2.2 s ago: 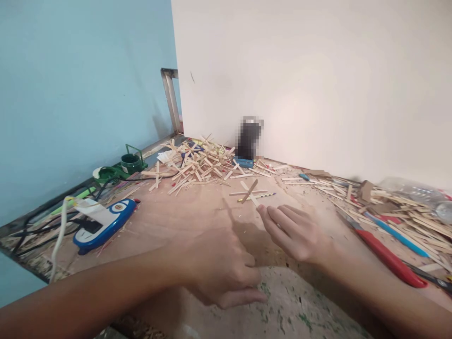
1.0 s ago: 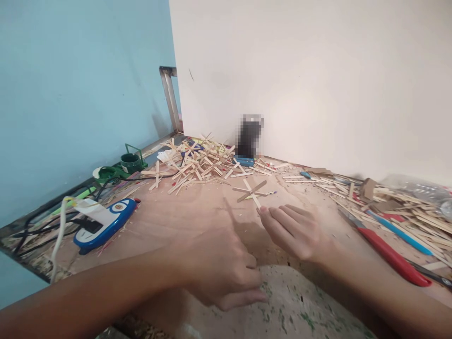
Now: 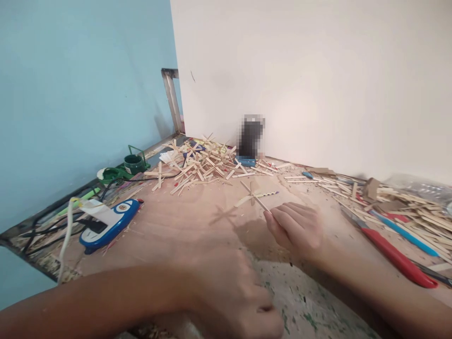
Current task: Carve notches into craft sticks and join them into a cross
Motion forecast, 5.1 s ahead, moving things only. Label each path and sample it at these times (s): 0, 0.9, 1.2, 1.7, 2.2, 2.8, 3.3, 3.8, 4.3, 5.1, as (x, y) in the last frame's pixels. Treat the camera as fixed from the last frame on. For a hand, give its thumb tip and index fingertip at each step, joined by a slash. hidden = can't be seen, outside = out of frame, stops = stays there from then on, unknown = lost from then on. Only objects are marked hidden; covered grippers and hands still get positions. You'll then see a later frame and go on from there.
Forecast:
wooden craft stick cross: (251, 195) (256, 176) (255, 177) (250, 183) (251, 184) (250, 181) (251, 180) (253, 181) (250, 187) (252, 190)
left hand: outside/(257, 318) outside outside outside/(257, 317) unknown
right hand: (267, 211)/(273, 229) (268, 183)/(271, 200) (266, 183)/(274, 202) (264, 187)/(264, 204) (264, 186)/(262, 194) (262, 188)/(263, 187) (262, 189)/(263, 186) (262, 189)/(262, 186) (262, 191)/(262, 189) (265, 195)/(263, 197)

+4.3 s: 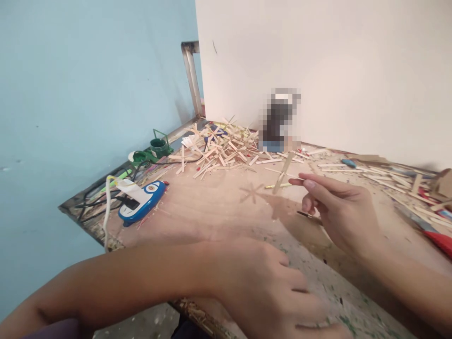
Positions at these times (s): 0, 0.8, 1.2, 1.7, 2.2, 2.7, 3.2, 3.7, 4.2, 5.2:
left hand: (336, 336)/(339, 333) (320, 325)/(314, 313) outside/(314, 311) (324, 333)/(310, 306) outside/(308, 306) (329, 335)/(305, 305) (328, 338)/(304, 305) (325, 336)/(302, 304) (322, 338)/(297, 306) (327, 338)/(293, 306)
right hand: (300, 180)/(297, 178) (302, 185)/(298, 187) (301, 185)/(298, 188) (302, 179)/(297, 180) stops

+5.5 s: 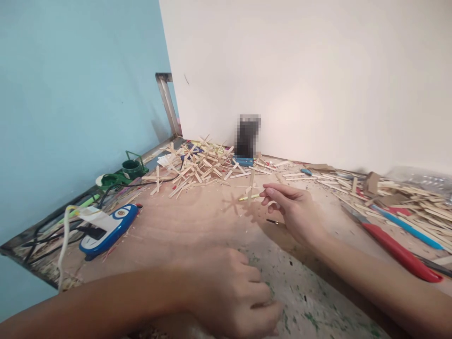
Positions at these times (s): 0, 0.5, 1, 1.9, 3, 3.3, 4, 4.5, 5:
wooden craft stick cross: (251, 187) (248, 188) (230, 161) (238, 172) stops
left hand: (284, 330)/(257, 310) (279, 320)/(259, 305) (271, 322)/(257, 303) (278, 334)/(272, 326) (276, 321)/(275, 326) (271, 313)/(274, 322) (266, 309)/(268, 317) (266, 311)/(261, 317) (268, 318)/(257, 319)
right hand: (263, 189)/(261, 190) (262, 189)/(259, 189) (242, 161)/(245, 162) (303, 231)/(303, 225) (425, 216)/(432, 208) (437, 209)/(444, 199) (428, 206)/(434, 203) (429, 212)/(435, 210) (390, 211)/(390, 207)

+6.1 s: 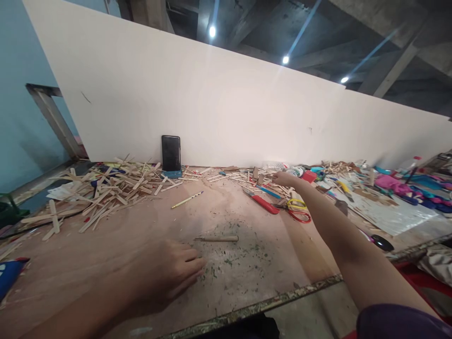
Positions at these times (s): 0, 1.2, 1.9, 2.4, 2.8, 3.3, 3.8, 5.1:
yellow patterned pencil: (187, 200) (187, 200) (187, 200) (187, 200) (193, 198) (212, 202) (217, 204) (215, 210)
red utility knife: (262, 202) (262, 202) (262, 202) (262, 202) (262, 202) (260, 196) (231, 212) (229, 211)
pair of wooden craft sticks: hidden (224, 204) (212, 231) (207, 228) (208, 228) (214, 228) stops
left hand: (199, 267)/(193, 278) (210, 228)/(204, 217) (205, 233)/(204, 226) (191, 213)/(190, 204) (196, 198)/(193, 192) (203, 200)/(203, 208) (212, 214)/(209, 224) (212, 225)/(214, 233)
right hand: (268, 185)/(269, 182) (221, 205)/(234, 214) (207, 230)/(205, 222) (213, 234)/(215, 229) (216, 230)/(216, 223) (248, 196)/(251, 190) (224, 210)/(218, 212) (224, 211)/(223, 210)

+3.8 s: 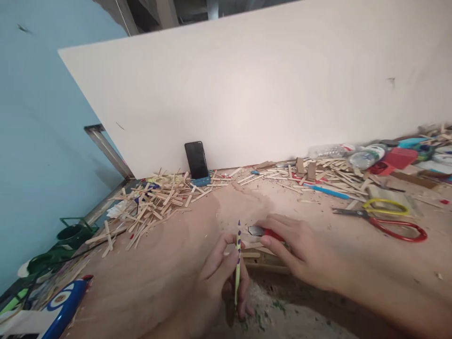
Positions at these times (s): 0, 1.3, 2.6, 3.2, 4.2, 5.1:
left hand: (243, 244)/(243, 249) (247, 257)/(252, 261) (249, 251)/(248, 267) (246, 251)/(248, 268) (247, 252)/(248, 262) (252, 258)/(251, 271)
right hand: (261, 234)/(254, 233) (261, 234)/(260, 231) (259, 243)/(260, 236) (259, 241)/(262, 237) (264, 239)/(261, 232) (260, 244)/(260, 239)

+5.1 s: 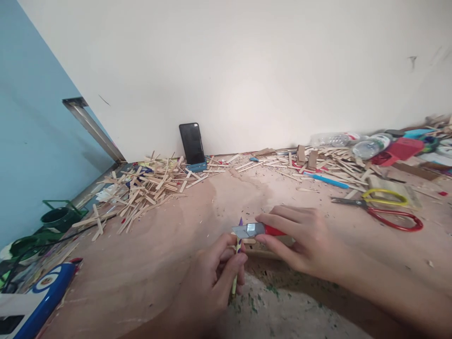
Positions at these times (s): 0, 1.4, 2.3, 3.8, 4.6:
yellow patterned pencil: (236, 264) (236, 267) (240, 269) (227, 266) (232, 268)
left hand: (249, 247)/(247, 259) (240, 242)/(247, 248) (242, 250)/(245, 260) (239, 233)/(240, 250) (243, 239)/(244, 257)

